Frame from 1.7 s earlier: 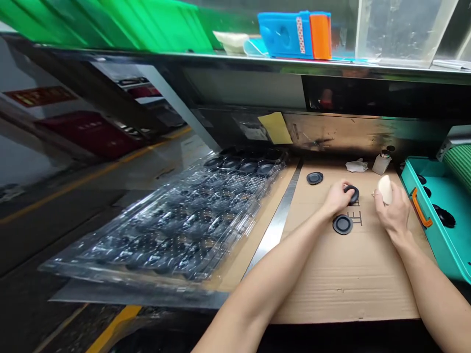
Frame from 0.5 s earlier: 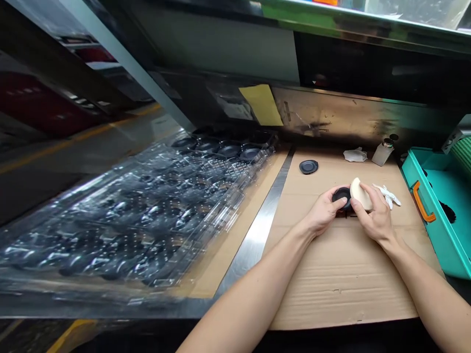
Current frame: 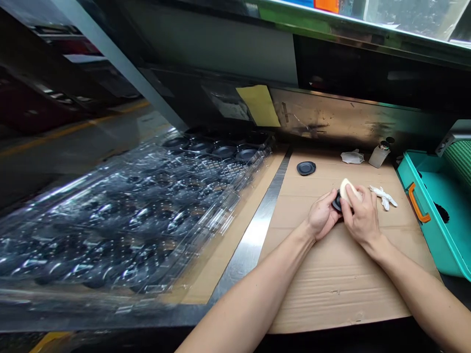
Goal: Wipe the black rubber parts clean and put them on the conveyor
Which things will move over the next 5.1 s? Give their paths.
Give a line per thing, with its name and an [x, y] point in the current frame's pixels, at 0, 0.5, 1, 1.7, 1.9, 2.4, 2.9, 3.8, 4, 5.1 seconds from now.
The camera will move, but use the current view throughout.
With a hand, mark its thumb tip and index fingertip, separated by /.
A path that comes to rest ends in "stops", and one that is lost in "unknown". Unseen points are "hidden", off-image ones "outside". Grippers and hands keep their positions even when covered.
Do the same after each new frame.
cream half-round sponge: [349, 192] [341, 199] [350, 201] [347, 212] [342, 221] [363, 251] stops
white twisted wiping cloth: [384, 197] [384, 197] [384, 197] [384, 197] [384, 197] [378, 192] [397, 147] [392, 146] [392, 145] [394, 142]
black round rubber part: [338, 202] [332, 200] [336, 198] [318, 188] [318, 188] [325, 194] [351, 215] [352, 216] stops
left hand: [338, 187]/[348, 188] [334, 186]/[344, 186] [332, 186]/[344, 186] [306, 172]/[326, 180] [303, 172]/[326, 181] [315, 176]/[337, 186] [345, 192]/[363, 209] [347, 192]/[363, 209] [347, 192]/[363, 209] [353, 195]/[364, 210]
right hand: [344, 201]/[343, 186] [344, 205]/[340, 189] [344, 208]/[348, 191] [343, 219]/[342, 205] [340, 229]/[335, 215] [373, 191]/[373, 187] [398, 148]/[395, 145] [393, 145]/[388, 145] [397, 134]/[400, 137] [396, 141]/[393, 140]

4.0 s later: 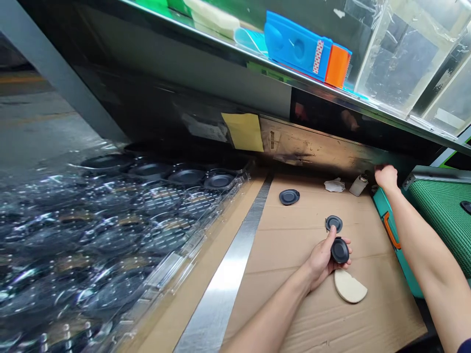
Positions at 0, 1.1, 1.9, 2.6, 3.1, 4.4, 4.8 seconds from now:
white twisted wiping cloth: [367, 176] [369, 174] [342, 232] [341, 239] [343, 241] [349, 235] [350, 234]
black round rubber part: [339, 251] [340, 252] [327, 239] [332, 249] [334, 253] [327, 242] [331, 245]
left hand: [334, 225]/[349, 241] [340, 228]/[350, 243] [317, 218]/[337, 231] [328, 223]/[338, 245] [329, 224]/[339, 246] [320, 223]/[340, 238] [326, 221]/[341, 240]
right hand: [372, 169]/[374, 171] [372, 176]/[369, 174] [340, 230]/[336, 228] [336, 237]/[335, 240] [336, 238]/[334, 241] [344, 229]/[341, 230] [344, 230]/[341, 232]

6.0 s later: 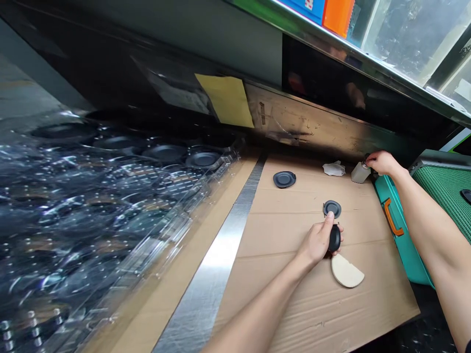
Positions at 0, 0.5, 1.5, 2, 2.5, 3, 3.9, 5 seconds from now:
white twisted wiping cloth: [366, 162] [368, 162] hidden hidden [384, 176] [325, 218] [341, 222] [340, 220]
black round rubber part: [333, 239] [334, 239] [334, 239] [335, 239] [334, 239] [326, 231] [331, 233] [332, 233]
left hand: [336, 210]/[343, 232] [336, 210]/[343, 232] [337, 210]/[343, 232] [338, 211]/[343, 233] [335, 209]/[343, 231] [319, 206]/[330, 222] [326, 208]/[335, 228] [332, 209]/[334, 228]
right hand: [369, 162]/[367, 163] [371, 160]/[368, 161] [376, 158]/[370, 157] [374, 169]/[369, 162] [376, 162]/[377, 159] [329, 222]/[325, 226] [338, 220]/[334, 222] [337, 222]/[331, 221]

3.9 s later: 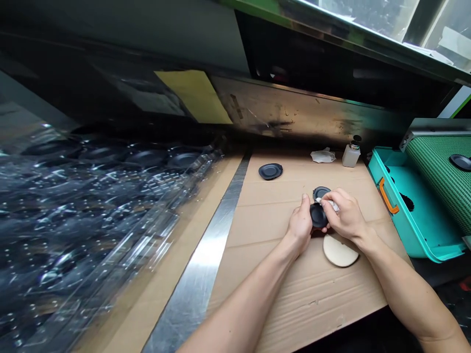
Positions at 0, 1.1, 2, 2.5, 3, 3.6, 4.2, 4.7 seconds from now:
cream half-round sponge: [340, 251] [340, 251] [340, 251] [334, 248] [310, 202] [319, 202] [317, 209] [344, 203]
white twisted wiping cloth: [328, 204] [327, 202] [344, 197] [374, 202] stops
black round rubber part: [318, 216] [319, 215] [306, 209] [295, 199] [304, 200] [306, 201] [294, 196] [284, 203]
left hand: [310, 191]/[322, 210] [314, 191]/[322, 211] [292, 187]/[319, 197] [280, 179]/[308, 185] [298, 190]/[318, 187] [297, 189]/[312, 187] [284, 184]/[300, 188] [287, 195]/[282, 192]
right hand: [324, 202]/[320, 204] [323, 203]/[317, 204] [338, 194]/[332, 195] [333, 242]/[338, 233] [309, 210]/[309, 198] [316, 210]/[310, 198] [312, 218]/[307, 210] [331, 206]/[328, 194]

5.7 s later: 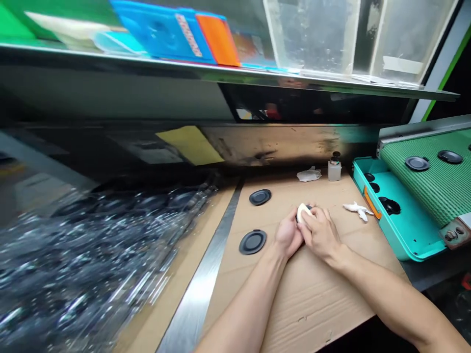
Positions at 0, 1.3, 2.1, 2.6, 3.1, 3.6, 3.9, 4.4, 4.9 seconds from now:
cream half-round sponge: [304, 213] [303, 218] [303, 218] [303, 218] [303, 218] [303, 218] [303, 218] [303, 218] [284, 225]
white twisted wiping cloth: [358, 210] [349, 204] [311, 215] [326, 232] [331, 242] [335, 245] [335, 244] [355, 216] [355, 216]
black round rubber part: [309, 209] [293, 216] [305, 229] [307, 231] [308, 236] [308, 237] [307, 237] [290, 224] [296, 213]
left hand: [298, 206]/[310, 204] [284, 203]/[302, 205] [305, 208]/[317, 222] [307, 209]/[319, 226] [311, 212]/[318, 233] [311, 211]/[318, 234] [309, 211]/[318, 230] [291, 210]/[308, 212] [287, 204]/[300, 199]
right hand: [304, 219]/[303, 207] [348, 201]/[348, 203] [310, 216]/[310, 218] [315, 220]/[315, 226] [317, 222]/[318, 229] [318, 223]/[319, 230] [320, 223]/[320, 230] [323, 210]/[323, 198] [298, 226]/[295, 217]

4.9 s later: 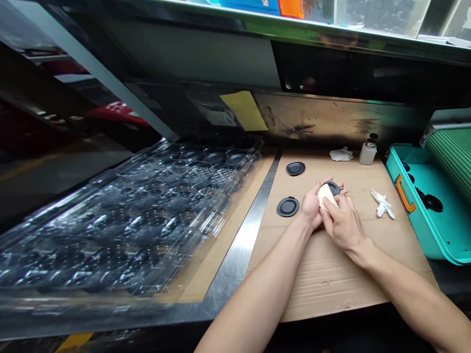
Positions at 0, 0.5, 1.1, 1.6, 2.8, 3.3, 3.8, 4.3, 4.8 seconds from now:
cream half-round sponge: [326, 197] [351, 185] [353, 188] [352, 192] [360, 189] [364, 191] [360, 189] [354, 186] [328, 191]
black round rubber part: [333, 189] [330, 191] [328, 189] [334, 188] [297, 169] stops
black round rubber part: hidden hidden hidden hidden outside outside outside [334, 193] [324, 194]
left hand: [322, 181]/[334, 177] [322, 183]/[333, 178] [326, 181]/[332, 178] [349, 195]/[325, 164] [307, 166]/[301, 166] [402, 146]/[396, 142] [467, 178]/outside [348, 204]/[344, 187] [326, 184]/[334, 183]
right hand: [330, 203]/[327, 194] [346, 191]/[349, 182] [351, 198]/[348, 181] [348, 197]/[351, 184] [347, 200]/[348, 188] [339, 202]/[345, 195] unknown

